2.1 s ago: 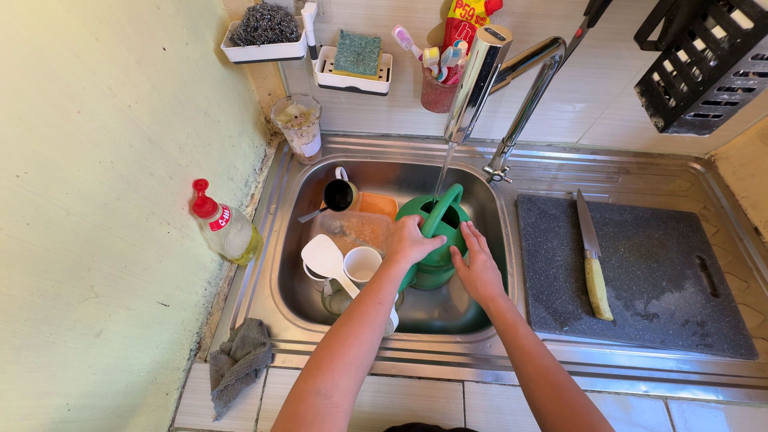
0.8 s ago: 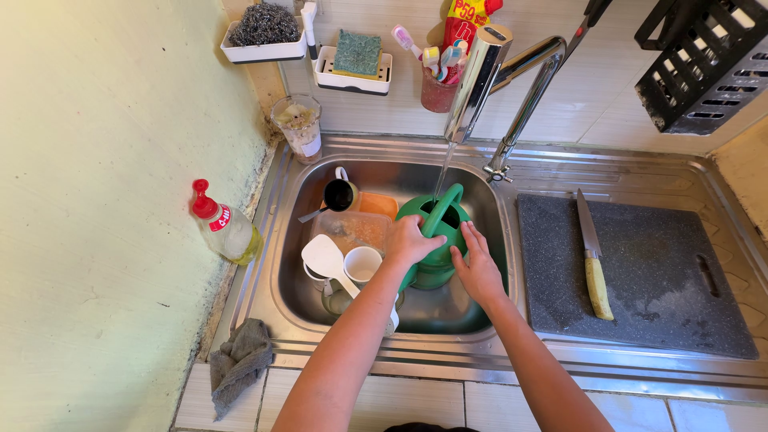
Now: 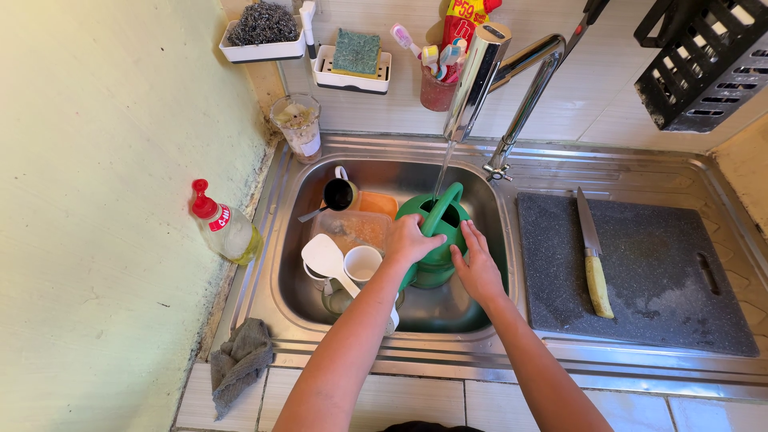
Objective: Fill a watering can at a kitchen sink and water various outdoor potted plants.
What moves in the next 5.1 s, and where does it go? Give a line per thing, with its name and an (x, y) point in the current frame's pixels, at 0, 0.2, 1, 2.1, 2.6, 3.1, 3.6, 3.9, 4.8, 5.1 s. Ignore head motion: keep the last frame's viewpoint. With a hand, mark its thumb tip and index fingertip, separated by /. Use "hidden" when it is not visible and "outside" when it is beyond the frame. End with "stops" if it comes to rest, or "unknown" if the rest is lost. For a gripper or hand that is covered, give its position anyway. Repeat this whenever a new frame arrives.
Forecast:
green watering can: (433, 236) (432, 236) (432, 237) (436, 237) (440, 232) (440, 230) (440, 232) (439, 231) (459, 252) (469, 241)
left hand: (444, 239)/(425, 233) (444, 239)/(425, 233) (444, 240)/(426, 234) (445, 240)/(427, 231) (451, 240)/(425, 238) (450, 241)/(425, 238) (449, 241)/(423, 238) (449, 240)/(424, 237) (457, 220)/(437, 224) (472, 196)/(435, 190)
right hand: (452, 249)/(465, 221) (452, 249)/(465, 222) (453, 250)/(465, 222) (471, 221)/(477, 212) (496, 176)/(509, 187) (503, 172)/(505, 184) (516, 181)/(494, 177) (504, 178)/(490, 177) (467, 229)/(469, 223) (483, 210)/(488, 206)

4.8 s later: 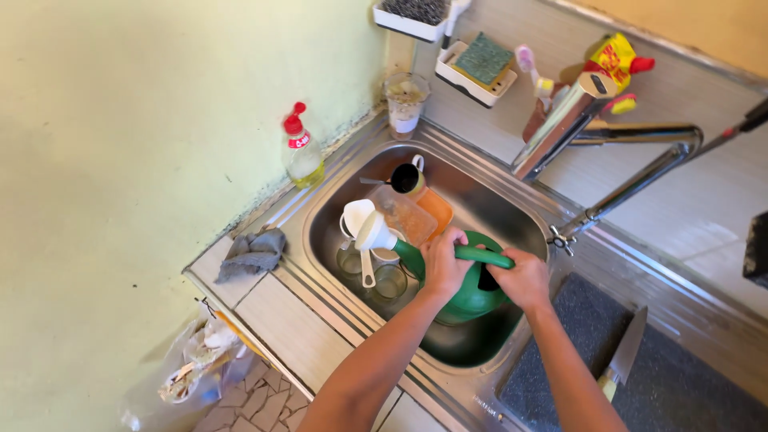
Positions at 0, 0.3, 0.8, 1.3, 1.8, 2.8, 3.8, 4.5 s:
green watering can: (469, 278) (474, 267) (315, 387) outside hidden hidden hidden hidden
left hand: (484, 249)/(463, 241) (499, 227)/(469, 203) (313, 344)/(259, 301) outside unknown
right hand: (491, 264)/(497, 260) (506, 248)/(514, 248) (343, 347)/(349, 335) outside unknown

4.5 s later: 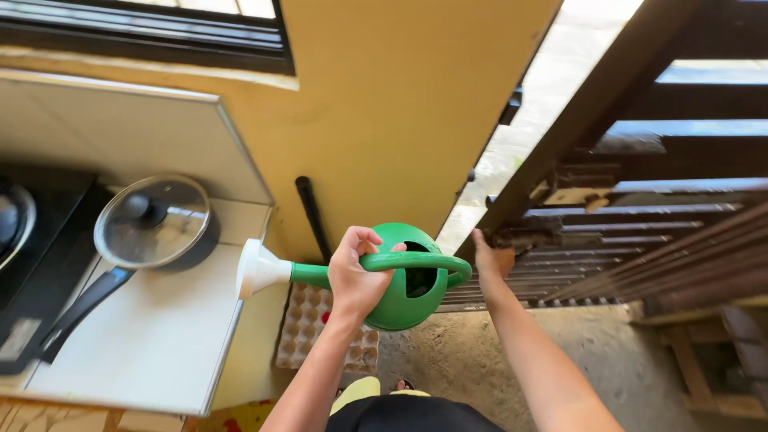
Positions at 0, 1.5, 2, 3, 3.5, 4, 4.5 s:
green watering can: (400, 276) (555, 366) (633, 273) (758, 175) (708, 126) (670, 108) (637, 76)
brown slatted metal gate door: (618, 186) outside outside outside (609, 415) (586, 379) (578, 313)
left hand: (402, 248)/(377, 245) (591, 361)/(576, 332) (665, 269)/(649, 245) outside (733, 132)/(729, 123) (687, 112)/(685, 104) (657, 79)/(654, 72)
right hand: (475, 231)/(499, 238) outside (658, 342)/(676, 341) (702, 333)/(717, 367) (679, 307)/(675, 328) (639, 258)/(643, 274) (634, 213)/(662, 221)

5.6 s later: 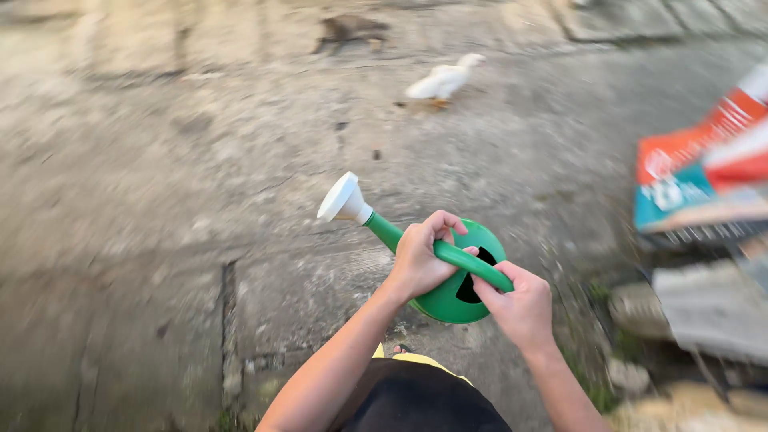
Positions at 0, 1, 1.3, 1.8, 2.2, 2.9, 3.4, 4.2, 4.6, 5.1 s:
green watering can: (456, 271) outside outside outside outside outside outside outside outside outside
left hand: (476, 252)/(457, 232) outside outside outside outside outside outside outside outside outside
right hand: (475, 275)/(482, 276) (6, 158)/(13, 160) outside outside outside outside outside outside outside outside

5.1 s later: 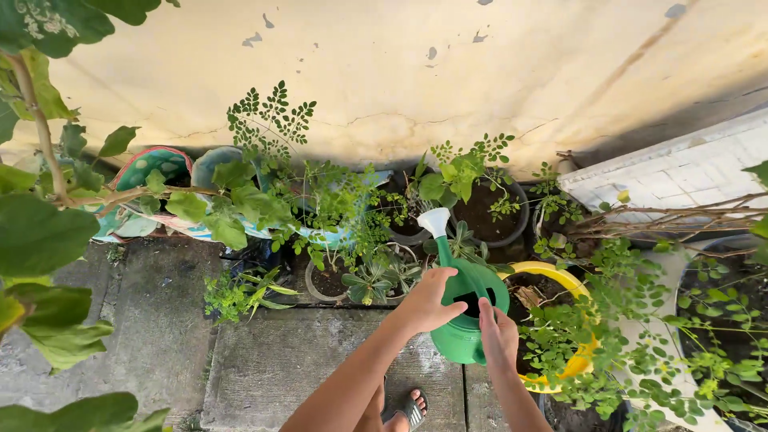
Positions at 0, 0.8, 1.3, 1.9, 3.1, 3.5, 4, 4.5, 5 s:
green watering can: (468, 312) (455, 310) (452, 311) (465, 302) (497, 310) (497, 315) (483, 346) (454, 369) (449, 364)
left hand: (463, 308)/(452, 271) (456, 296)/(448, 268) (455, 295)/(450, 268) (469, 297)/(465, 271) (489, 309)/(486, 286) (471, 334)/(470, 311) (461, 388)/(455, 365) (414, 378)/(407, 357) (399, 394)/(394, 375)
right hand: (484, 299)/(483, 327) (467, 286)/(465, 315) (465, 284)/(463, 313) (491, 291)/(481, 312) (533, 287)/(520, 308) (534, 320)/(518, 338) (508, 344)/(506, 370) (460, 345)/(465, 371) (448, 335)/(456, 358)

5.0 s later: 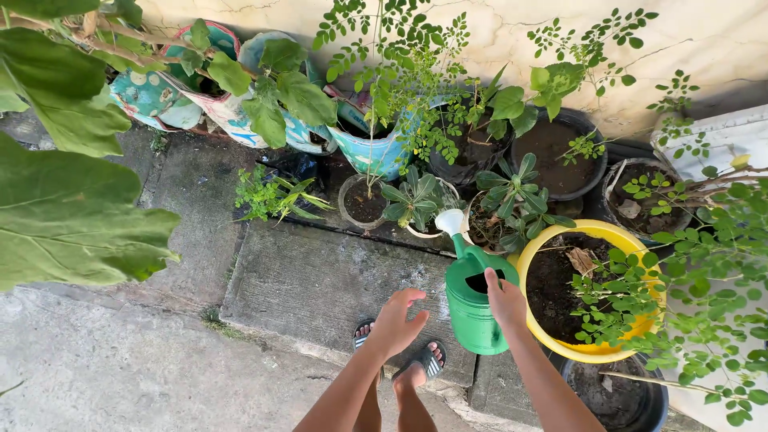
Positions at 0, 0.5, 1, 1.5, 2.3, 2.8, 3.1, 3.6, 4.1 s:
green watering can: (481, 301) (486, 315) (489, 313) (498, 320) (502, 332) (516, 347) (538, 390) (566, 414) outside
left hand: (426, 313)/(422, 294) (451, 301)/(447, 281) (465, 312)/(462, 293) (473, 312)/(471, 292) (478, 317)/(477, 298) (495, 337)/(499, 317) (506, 350)/(512, 330) (533, 365)/(536, 344) (526, 364)/(528, 343)
right hand: (489, 270)/(490, 297) (491, 283)/(493, 311) (494, 280)/(493, 305) (519, 287)/(513, 314) (540, 301)/(527, 324) (564, 335)/(542, 356) (595, 371)/(571, 391) (629, 387)/(606, 409) (640, 405)/(616, 428)

